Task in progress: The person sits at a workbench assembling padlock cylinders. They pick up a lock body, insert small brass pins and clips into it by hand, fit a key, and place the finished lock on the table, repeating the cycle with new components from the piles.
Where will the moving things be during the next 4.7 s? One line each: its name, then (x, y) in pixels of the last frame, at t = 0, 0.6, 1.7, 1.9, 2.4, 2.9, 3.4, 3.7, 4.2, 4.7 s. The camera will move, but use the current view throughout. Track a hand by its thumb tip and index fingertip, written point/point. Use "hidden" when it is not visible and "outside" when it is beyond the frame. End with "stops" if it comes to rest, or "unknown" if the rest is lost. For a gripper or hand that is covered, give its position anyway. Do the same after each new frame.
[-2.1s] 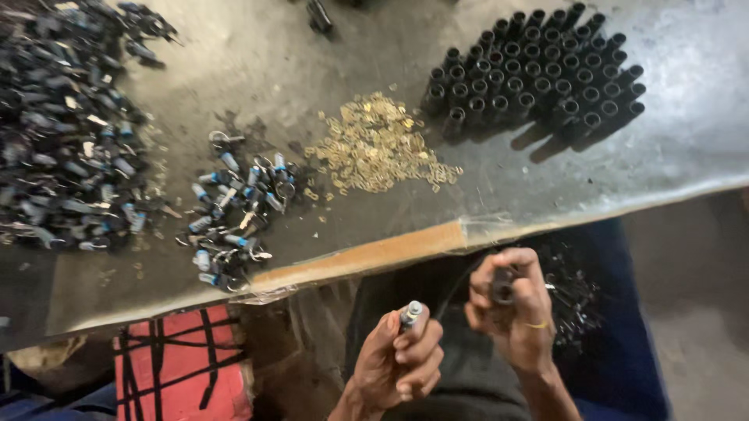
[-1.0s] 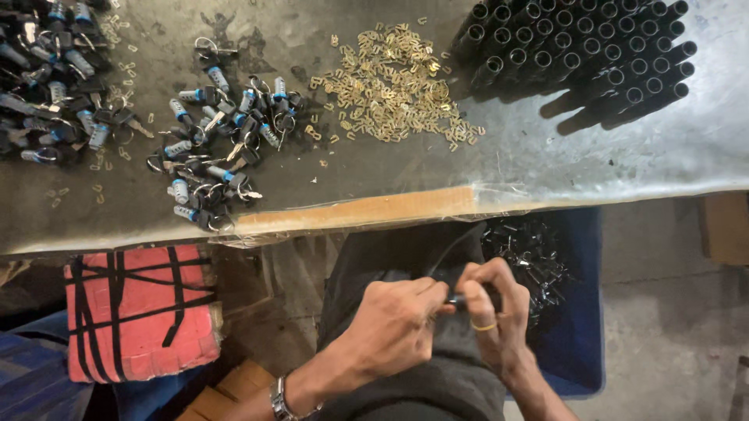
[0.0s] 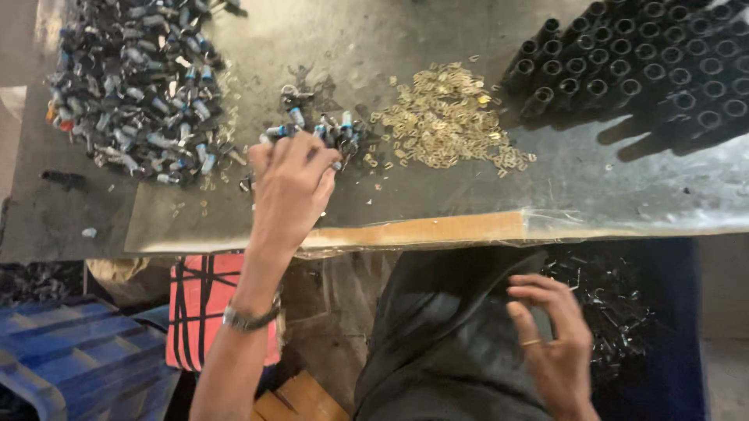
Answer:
grey lock cylinder with key: (335, 165) (482, 289) (483, 308) (483, 311) (486, 314) (486, 321) (485, 320) (472, 338) (445, 327) (465, 311)
small brass clip: hidden hidden (502, 277) (499, 284) (513, 304) (528, 316) (529, 309) hidden hidden hidden
left hand: (334, 168)/(338, 157) (401, 157)/(379, 102) (477, 280)/(479, 265) (488, 290)/(484, 278) (504, 312)/(498, 300) (516, 320)/(512, 306) (522, 322)/(512, 302) (534, 340)/(532, 325) (479, 324)/(483, 325) (511, 292)/(548, 280)
right hand: (512, 303)/(516, 288) (495, 295)/(484, 292) (522, 305)/(523, 303) (522, 313)/(526, 311) (522, 324)/(536, 323) (527, 338)/(547, 331) (526, 340)/(554, 338) (540, 377)/(550, 344) outside outside

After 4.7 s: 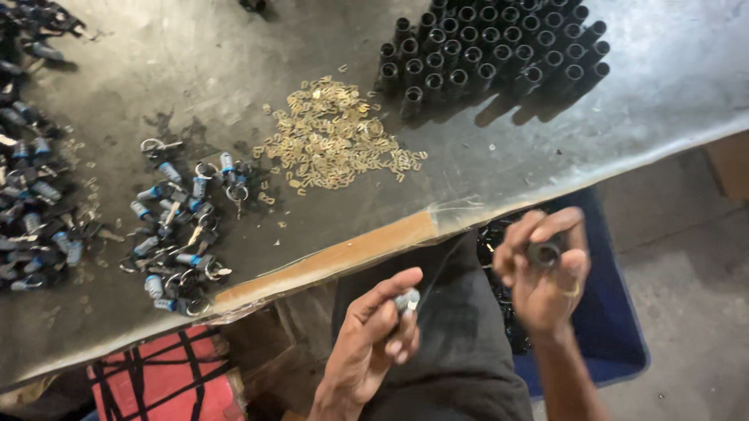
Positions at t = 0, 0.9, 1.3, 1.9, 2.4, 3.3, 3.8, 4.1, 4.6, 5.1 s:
grey lock cylinder with key: (407, 301) (434, 329) (440, 344) hidden hidden hidden hidden hidden hidden hidden
black tubular lock housing: (544, 251) (468, 325) (462, 333) (510, 276) hidden hidden hidden hidden hidden hidden
grey lock cylinder with key: (227, 164) (227, 164) (227, 164) (227, 164) (390, 266) (425, 304) (436, 303) (421, 296) (413, 314) (417, 306)
small brass clip: hidden hidden hidden hidden hidden hidden hidden (348, 310) (383, 324) (383, 324)
left hand: (388, 305)/(418, 282) (421, 341)/(407, 354) (430, 362)/(421, 353) (222, 217)/(204, 219) (352, 365)/(343, 357) (279, 251)/(295, 211) (315, 307)/(312, 305) (341, 323)/(343, 307) (374, 329)/(370, 320) (376, 328)/(368, 321)
right hand: (573, 261)/(539, 244) (472, 304)/(473, 304) (453, 311)/(457, 315) (507, 288)/(511, 273) (394, 293)/(351, 319) (426, 328)/(411, 317) (439, 316)/(428, 321) (420, 312)/(402, 317) (407, 343)/(402, 329) (417, 319)/(389, 312)

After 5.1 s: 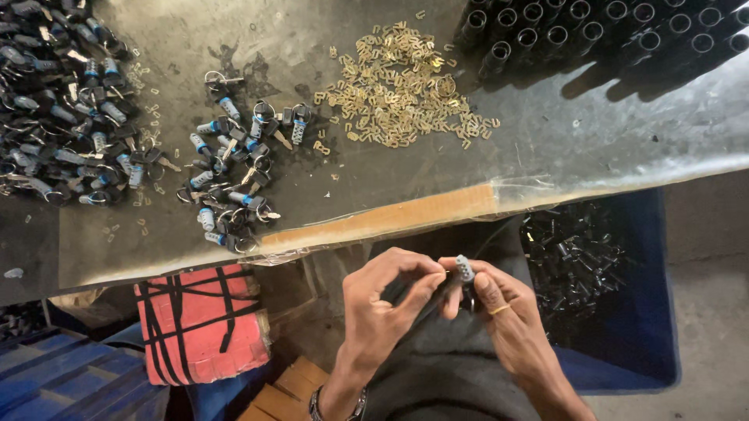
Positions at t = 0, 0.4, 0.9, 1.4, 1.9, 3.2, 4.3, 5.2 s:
grey lock cylinder with key: (465, 269) (460, 273) (458, 277) (407, 296) (380, 281) (451, 298) (472, 314) hidden
black tubular lock housing: (495, 58) (495, 58) (495, 58) (495, 58) (511, 68) (518, 308) (525, 313) hidden
grey lock cylinder with key: (298, 130) (298, 130) (298, 130) (298, 130) (298, 130) (298, 130) (298, 130) (409, 276)
left hand: (438, 275)/(431, 266) (443, 278)/(437, 267) (443, 284)/(437, 271) (404, 311)/(410, 294) (370, 285)/(379, 280) (426, 300)/(441, 331) (470, 341)/(450, 308) (348, 297)/(351, 275)
right hand: (477, 275)/(445, 265) (476, 280)/(457, 281) (473, 286)/(459, 290) (526, 176)/(530, 166) (481, 80)/(510, 52) (501, 319)/(516, 285) (500, 311)/(501, 310) (412, 290)/(410, 273)

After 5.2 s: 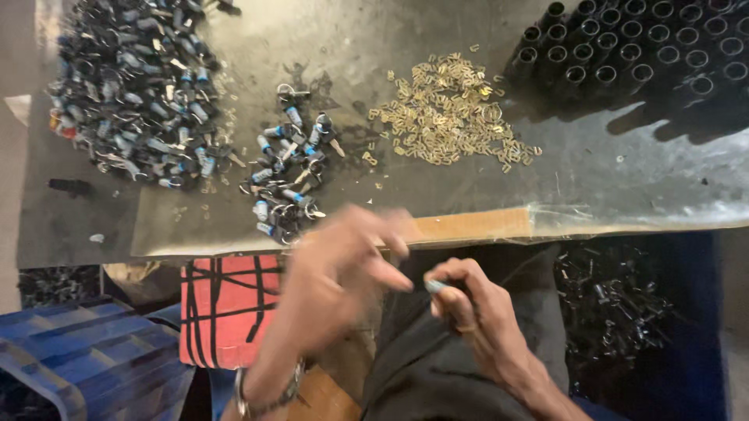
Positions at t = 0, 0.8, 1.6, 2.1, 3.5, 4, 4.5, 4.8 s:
grey lock cylinder with key: (435, 287) (482, 291) (476, 290) (480, 296) (400, 297) (456, 274) (432, 273) (383, 259)
small brass clip: hidden hidden hidden (446, 290) (353, 306) (451, 252) hidden hidden
left hand: (390, 269)/(392, 256) (352, 199)/(372, 176) (397, 252)/(395, 245) (436, 292)/(440, 283) (339, 307)/(335, 297) (444, 257)/(438, 248) (403, 259)/(399, 248) (337, 249)/(356, 241)
right hand: (438, 287)/(438, 273) (491, 306)/(475, 285) (478, 299)/(465, 280) (485, 305)/(466, 295) (388, 319)/(373, 325) (472, 273)/(460, 277) (429, 266)/(430, 270) (438, 214)/(441, 193)

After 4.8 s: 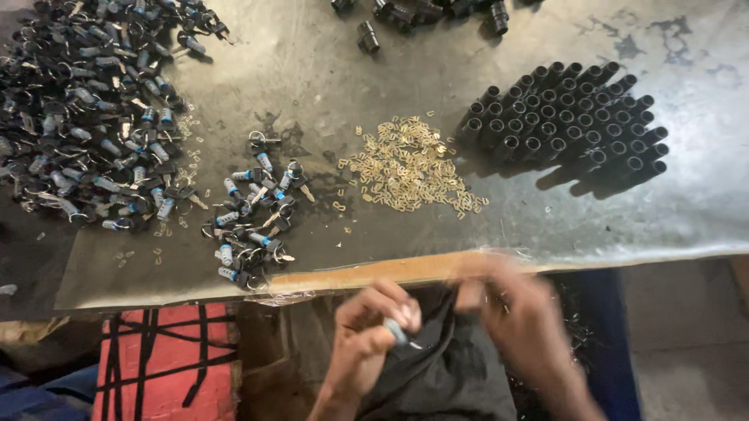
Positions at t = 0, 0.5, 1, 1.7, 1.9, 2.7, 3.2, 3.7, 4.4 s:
grey lock cylinder with key: (396, 331) (377, 323) (408, 299) (432, 356) (442, 363) (496, 393) (498, 393) (498, 378) (551, 373)
black tubular lock housing: (470, 130) (470, 128) (526, 291) (498, 357) (490, 370) (522, 397) (520, 399) (518, 381) (569, 364)
left hand: (387, 338)/(397, 326) (373, 324)/(375, 323) (400, 300)/(418, 290) (405, 346)/(411, 383) (422, 366)/(425, 403) (482, 405)/(468, 404) (476, 399)/(466, 405) (482, 384)/(465, 391) (460, 330)/(453, 305)
right hand: (463, 295)/(464, 275) (480, 132)/(467, 112) (522, 299)/(529, 275) (521, 363)/(491, 338) (513, 369)/(494, 355) (525, 377)/(529, 381) (523, 364)/(518, 386) (542, 362)/(526, 370) (590, 338)/(578, 347)

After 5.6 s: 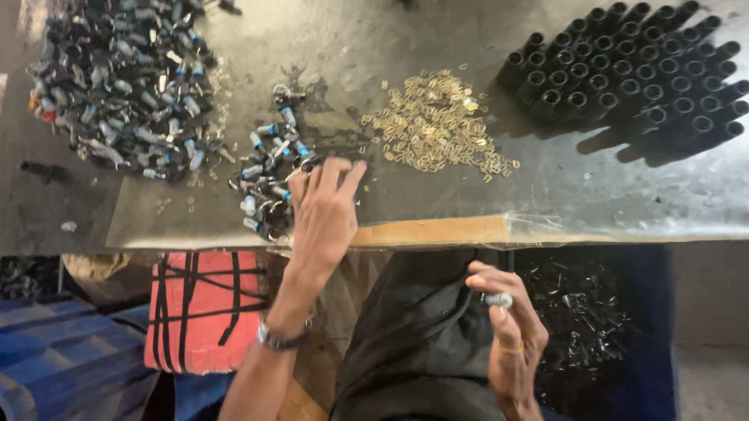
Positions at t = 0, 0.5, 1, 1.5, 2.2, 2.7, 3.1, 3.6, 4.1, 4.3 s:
grey lock cylinder with key: (499, 301) (491, 290) (468, 269) (472, 265) (471, 278) (469, 283) (469, 287) (469, 287) (469, 286) (476, 301)
small brass clip: hidden hidden hidden (446, 272) (440, 276) (459, 285) (462, 286) (462, 286) (463, 285) hidden
left hand: (347, 190)/(364, 160) (413, 235)/(390, 186) (412, 257)/(404, 212) (434, 278)/(441, 267) (432, 279)/(432, 272) (445, 293)/(448, 280) (453, 296)/(451, 284) (454, 297)/(451, 285) (455, 295)/(456, 284) (461, 312)/(463, 291)
right hand: (496, 306)/(479, 280) (486, 305)/(473, 296) (476, 293)/(458, 285) (480, 293)/(461, 287) (469, 304)/(456, 294) (472, 306)/(460, 304) (469, 309)/(461, 307) (469, 310)/(460, 305) (471, 309)/(463, 305) (476, 328)/(472, 326)

